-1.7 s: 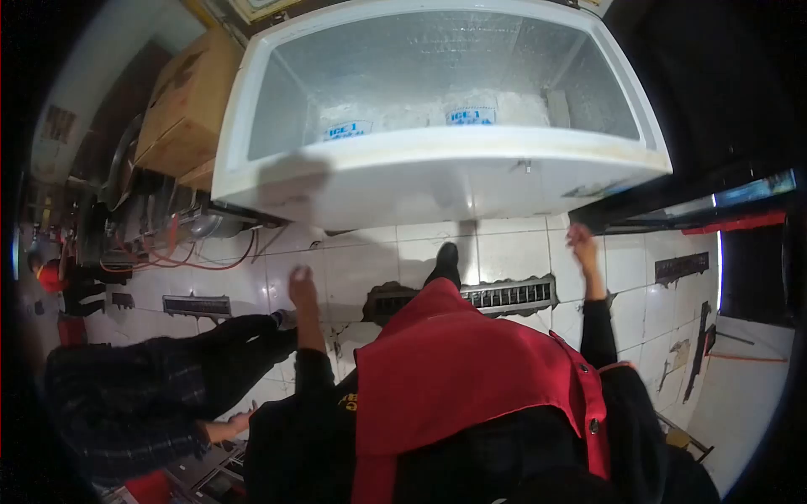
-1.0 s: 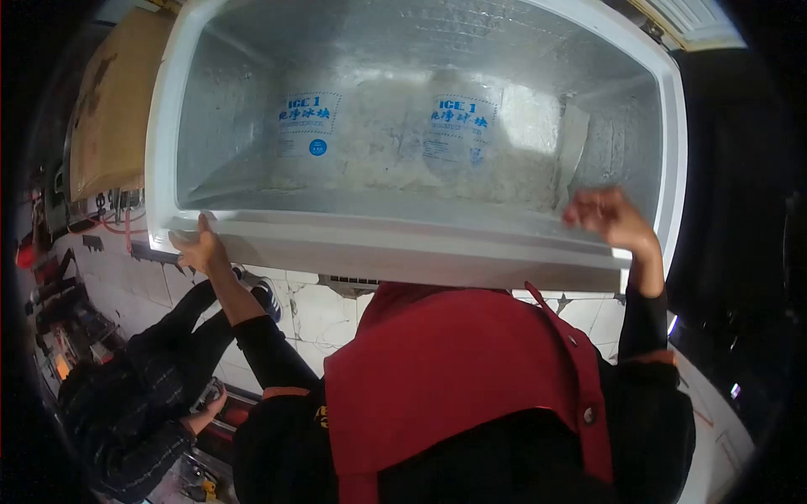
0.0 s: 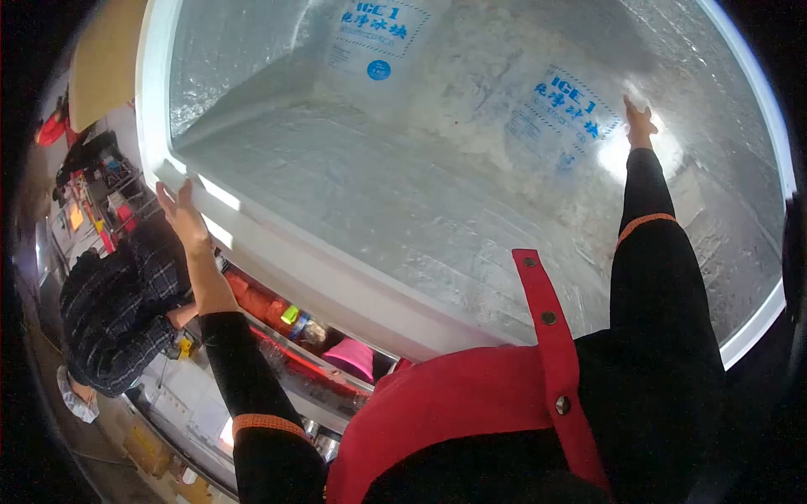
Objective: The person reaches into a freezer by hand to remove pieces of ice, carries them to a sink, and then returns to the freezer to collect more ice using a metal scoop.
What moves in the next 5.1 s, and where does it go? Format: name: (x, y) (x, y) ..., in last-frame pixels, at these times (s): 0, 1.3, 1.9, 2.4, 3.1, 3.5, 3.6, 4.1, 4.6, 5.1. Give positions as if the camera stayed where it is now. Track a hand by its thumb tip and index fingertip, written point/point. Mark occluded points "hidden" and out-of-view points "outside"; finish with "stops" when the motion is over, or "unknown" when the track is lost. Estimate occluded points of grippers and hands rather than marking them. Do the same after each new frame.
clear plastic ice bag: (630, 170) (630, 170) (655, 193) (644, 193) (646, 189) (644, 188) (644, 188) (649, 186) (647, 199) (645, 192)
left hand: (184, 183)/(163, 182) (179, 188)/(177, 173) (164, 183)/(169, 169) (166, 185)/(163, 172) (173, 179)/(168, 169) (167, 179)/(159, 171) (172, 177)/(163, 170) (171, 179)/(161, 170) stops
right hand: (621, 102)/(638, 101) (653, 130)/(674, 139) (664, 198)/(674, 192) (670, 190)/(670, 191) (650, 207)/(651, 211) (654, 215)/(658, 223) (646, 214)/(651, 222) (647, 218)/(648, 218) (631, 239)/(652, 237) (631, 235)/(633, 238)

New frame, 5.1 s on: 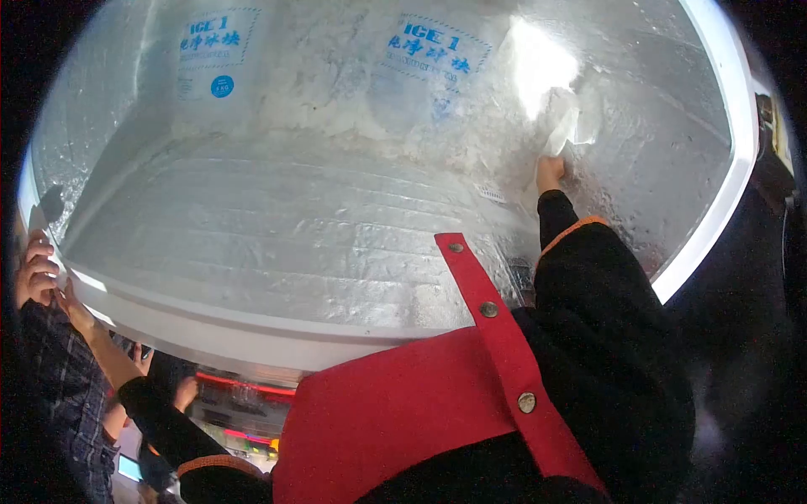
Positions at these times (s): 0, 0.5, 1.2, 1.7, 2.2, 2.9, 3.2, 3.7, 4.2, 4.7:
clear plastic ice bag: (542, 107) (544, 110) (538, 110) (547, 121) (553, 134) (539, 144) (532, 113) (528, 126) (529, 136) (527, 113)
left hand: (66, 283)/(59, 275) (65, 286)/(61, 278) (67, 285)/(63, 274) (66, 287)/(58, 280) (61, 270)/(51, 271) (421, 121)/(406, 105) (526, 175)/(490, 122) (510, 140)/(498, 148) (550, 180)/(518, 181) (511, 153)/(490, 145)
right hand: (542, 156)/(545, 158) (531, 163)/(536, 158) (527, 156)/(531, 159) (530, 162)/(533, 170) (518, 182)/(532, 166) (540, 107)/(583, 96) (502, 116)/(517, 106) (487, 192)/(514, 167) (506, 198)/(514, 182) (497, 186)/(502, 165)

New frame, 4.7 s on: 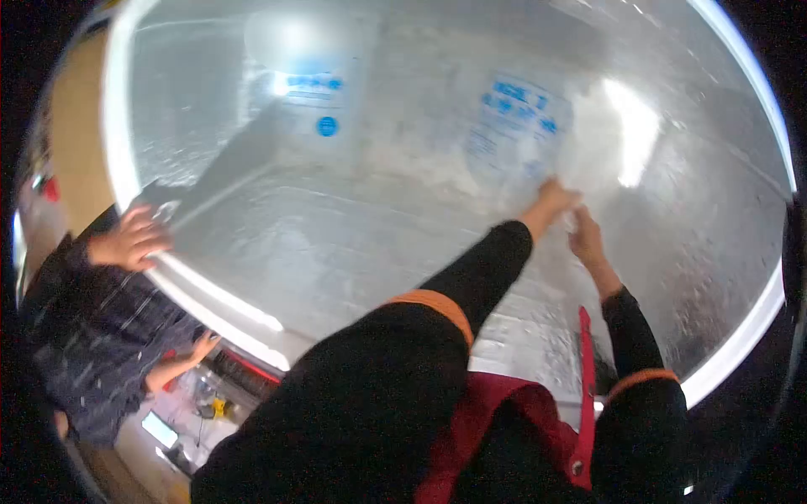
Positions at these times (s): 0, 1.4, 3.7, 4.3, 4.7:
clear plastic ice bag: (599, 151) (615, 197) (629, 176) (626, 206) (631, 196)
left hand: (583, 193)/(565, 185) (581, 247)/(564, 218) (595, 261)/(592, 255) (590, 282)/(586, 272) (602, 233)/(591, 216)
right hand: (569, 229)/(575, 206) (571, 243)/(586, 229) (640, 186)/(642, 191) (644, 211)/(644, 207) (659, 220)/(645, 216)

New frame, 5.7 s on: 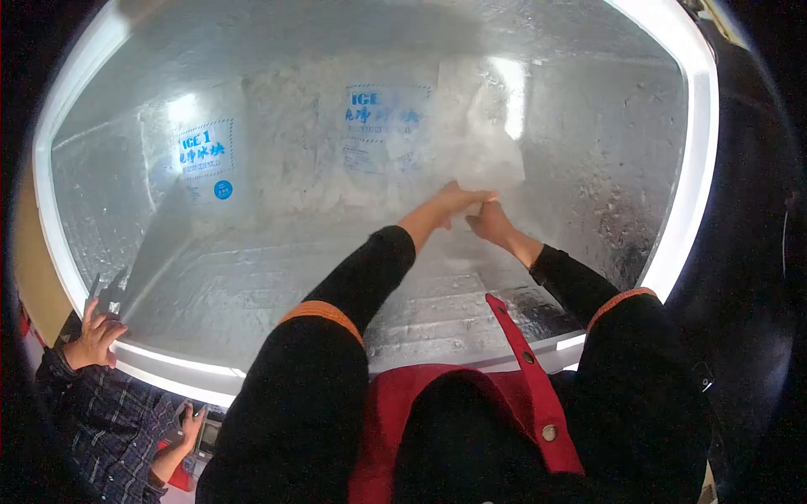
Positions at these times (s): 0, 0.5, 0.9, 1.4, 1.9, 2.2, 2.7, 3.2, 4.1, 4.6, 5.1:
clear plastic ice bag: (485, 151) (474, 130) (485, 131) (459, 132) (471, 113) (443, 117) (469, 169) (495, 187) (470, 203) (470, 190) (447, 135)
left hand: (492, 194)/(471, 196) (462, 144)/(446, 162) (486, 155)/(468, 163) (449, 146)/(444, 166) (479, 135)/(461, 149) (472, 154)/(459, 162) (461, 192)/(446, 197) (558, 280)/(541, 271) (516, 178)/(462, 159) (454, 179)/(449, 171) (442, 177)/(431, 184)
right hand: (467, 216)/(474, 208) (459, 190)/(480, 171) (459, 193)/(471, 172) (455, 204)/(466, 171) (467, 161)/(465, 158) (431, 191)/(438, 163) (412, 223)/(417, 193) (472, 126)/(504, 64) (499, 207)/(493, 191) (475, 231)/(489, 237) (441, 132)/(448, 135)

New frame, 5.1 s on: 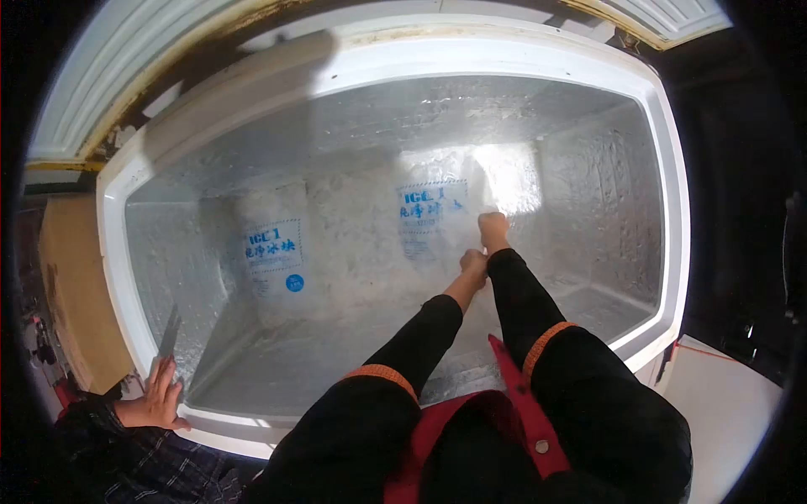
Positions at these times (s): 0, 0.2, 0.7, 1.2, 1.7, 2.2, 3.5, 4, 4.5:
clear plastic ice bag: (485, 220) (479, 223) (461, 234) (453, 253) (466, 255) (423, 258) (607, 237) (637, 273) (619, 223)
left hand: (490, 253)/(482, 261) (502, 255)/(490, 264) (456, 261)/(457, 268) (424, 296)/(416, 286) (458, 288)/(446, 280) (363, 271)/(355, 270) (627, 173)/(622, 162) (638, 176)/(636, 174) (660, 168)/(645, 177)
right hand: (480, 220)/(484, 221) (482, 221)/(491, 228) (463, 238)/(466, 239) (483, 241)/(484, 243) (485, 274)/(485, 276) (480, 297)/(481, 295) (567, 225)/(590, 217) (648, 304)/(654, 303) (588, 271)/(589, 267)

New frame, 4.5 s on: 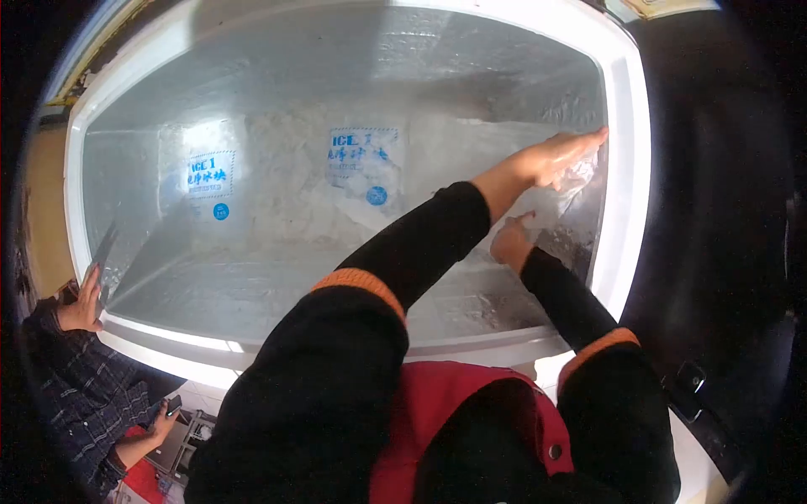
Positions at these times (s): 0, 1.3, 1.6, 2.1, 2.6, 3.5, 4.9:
clear plastic ice bag: (536, 195) (462, 153) stops
clear blocky ice chunk: hidden hidden hidden hidden (433, 120) (301, 121) (102, 284)
left hand: (603, 135)/(590, 151) (452, 229)/(439, 200) (448, 233)/(437, 207) (447, 238)/(441, 217) (449, 237)/(439, 217) (296, 121)/(306, 121) (90, 284)/(100, 261)
right hand: (505, 252)/(508, 248) (425, 143)/(421, 119) (433, 143)/(430, 122) (431, 145)/(430, 128) (433, 137)/(424, 125) (310, 107)/(297, 96) (327, 208)/(326, 205)

